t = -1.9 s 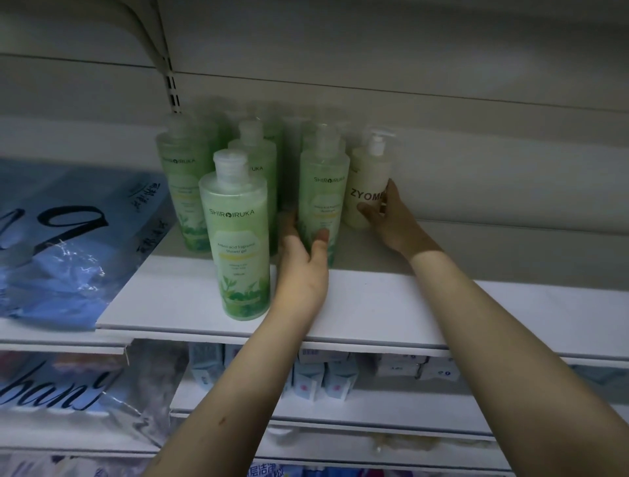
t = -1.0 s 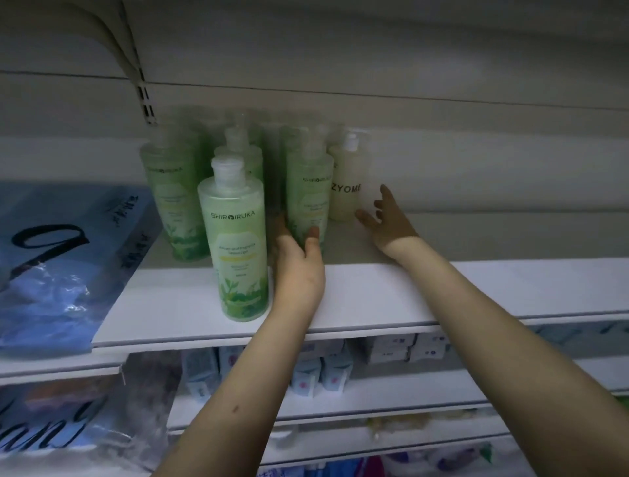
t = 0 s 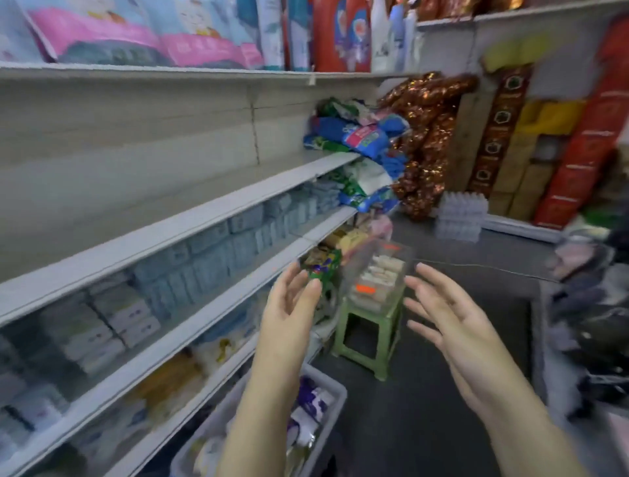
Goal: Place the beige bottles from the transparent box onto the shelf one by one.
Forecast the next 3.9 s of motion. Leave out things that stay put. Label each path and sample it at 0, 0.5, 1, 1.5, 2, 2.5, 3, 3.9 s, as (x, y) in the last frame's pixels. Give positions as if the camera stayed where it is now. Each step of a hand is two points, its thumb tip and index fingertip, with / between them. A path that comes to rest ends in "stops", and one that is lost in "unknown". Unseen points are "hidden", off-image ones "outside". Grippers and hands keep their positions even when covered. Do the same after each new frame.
left hand: (314, 277)/(304, 256) (453, 269)/(448, 255) (404, 218)/(406, 215) (420, 209)/(420, 208) (395, 234)/(394, 241) (366, 253)/(370, 261) (365, 265)/(373, 269) (359, 279)/(367, 291)
right hand: (421, 289)/(414, 262) (572, 296)/(576, 276) (465, 222)/(463, 213) (475, 212)/(474, 209) (442, 218)/(439, 219) (408, 222)/(406, 223) (393, 241)/(393, 245) (384, 265)/(384, 267)

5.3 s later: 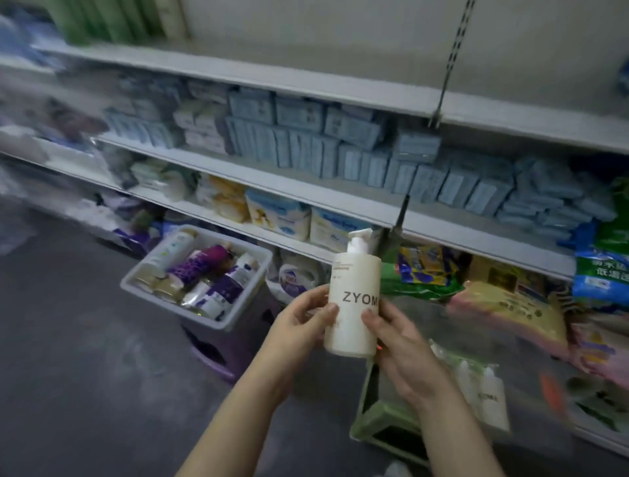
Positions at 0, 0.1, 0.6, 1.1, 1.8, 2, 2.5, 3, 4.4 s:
beige ZYOME pump bottle: (354, 300) (321, 281) (212, 169) (83, 120) (15, 60) (46, 44) (92, 14) (130, 25) (155, 22)
left hand: (337, 308)/(340, 290) (303, 289)/(306, 270) (180, 169)/(187, 157) outside/(13, 124) outside outside (39, 0)/(51, 2) (101, 5)/(103, 7) (110, 10)/(114, 9)
right hand: (356, 313)/(349, 292) (325, 292)/(322, 271) (207, 169)/(211, 161) (69, 120)/(83, 112) outside/(20, 49) (21, 39)/(54, 35) (76, 15)/(91, 1) (112, 24)/(131, 9) (136, 23)/(157, 14)

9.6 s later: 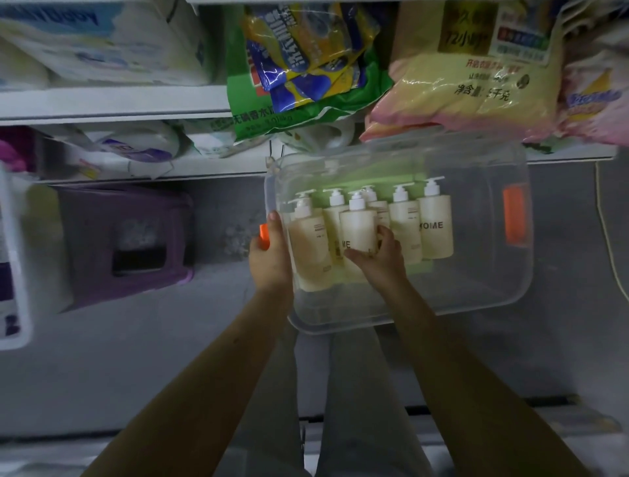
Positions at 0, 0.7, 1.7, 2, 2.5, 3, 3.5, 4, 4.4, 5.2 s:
beige ZYOME pump bottle: (359, 236) (412, 253) hidden hidden hidden hidden hidden hidden hidden hidden
left hand: (268, 211)/(279, 229) (404, 276)/(414, 260) unknown
right hand: (339, 250)/(374, 228) (479, 335)/(443, 246) unknown

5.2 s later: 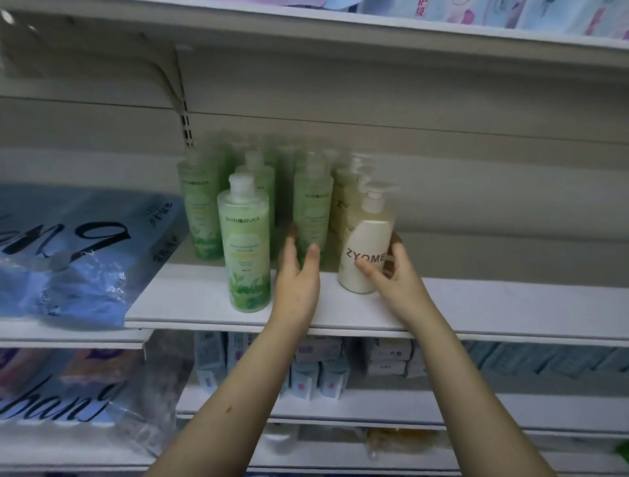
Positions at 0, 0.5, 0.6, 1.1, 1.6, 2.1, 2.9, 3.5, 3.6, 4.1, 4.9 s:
left hand: (314, 242)/(289, 226) (315, 243)/(291, 223) (315, 244)/(291, 223) (315, 249)/(290, 230) (273, 368)/(292, 339) outside unknown
right hand: (355, 258)/(374, 229) (356, 256)/(375, 231) (356, 256)/(374, 232) (360, 260)/(377, 232) (385, 378)/(384, 345) outside unknown

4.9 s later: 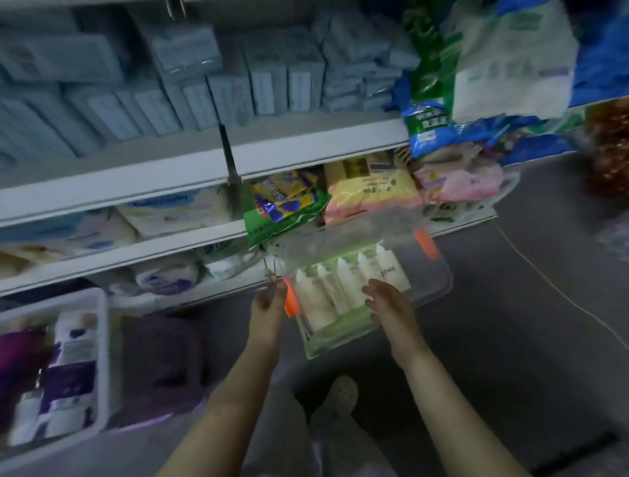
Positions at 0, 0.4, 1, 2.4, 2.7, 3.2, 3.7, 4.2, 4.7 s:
beige ZYOME pump bottle: (314, 301) (314, 301) (310, 296) (353, 311) (255, 383) hidden hidden hidden hidden
left hand: (287, 278)/(289, 293) (289, 273)/(293, 290) (291, 279)/(291, 288) (349, 321)/(330, 302) (286, 411)/(231, 352) unknown
right hand: (370, 287)/(364, 284) (334, 288)/(332, 286) (310, 292)/(317, 290) (354, 303)/(337, 296) (262, 358)/(243, 330) unknown

